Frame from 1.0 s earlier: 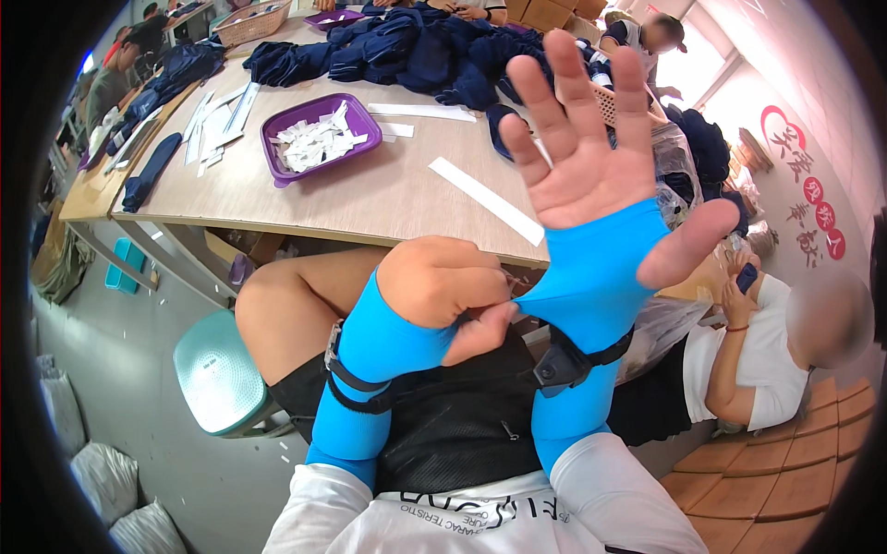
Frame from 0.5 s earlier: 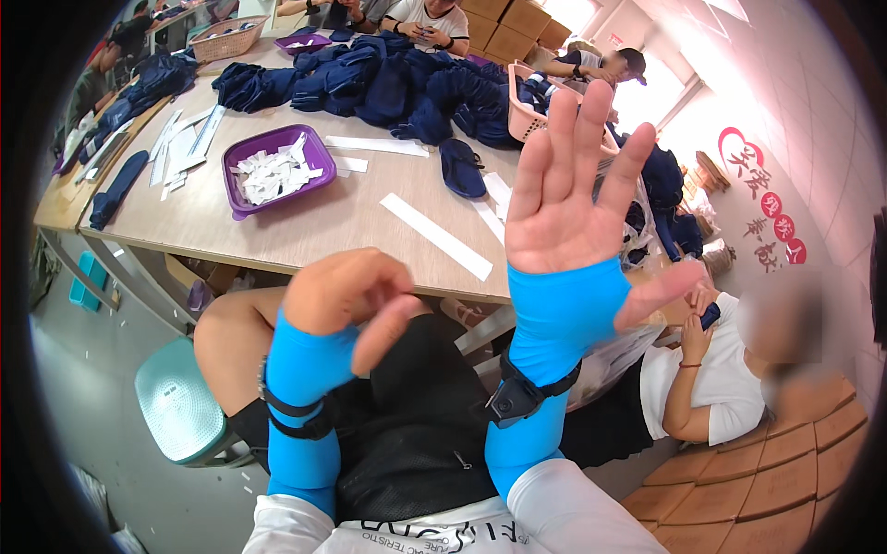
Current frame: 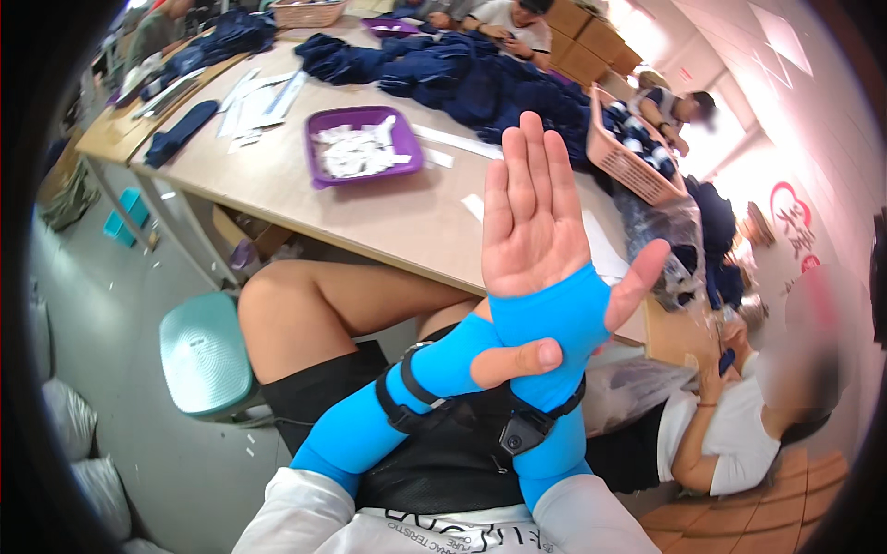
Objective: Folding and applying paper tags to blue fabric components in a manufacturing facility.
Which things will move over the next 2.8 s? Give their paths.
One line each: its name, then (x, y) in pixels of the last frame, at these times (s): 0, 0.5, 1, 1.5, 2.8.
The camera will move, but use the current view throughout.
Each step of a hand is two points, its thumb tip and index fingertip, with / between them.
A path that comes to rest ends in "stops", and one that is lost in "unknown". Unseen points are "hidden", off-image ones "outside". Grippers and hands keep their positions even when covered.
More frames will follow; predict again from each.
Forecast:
left hand: (559, 351)/(581, 288) (407, 272)/(473, 212) (345, 228)/(395, 163) (375, 241)/(371, 161) (442, 241)/(416, 163)
right hand: (675, 242)/(547, 134) (341, 345)/(336, 175) (308, 348)/(333, 193) (415, 278)/(424, 161) (384, 386)/(364, 315)

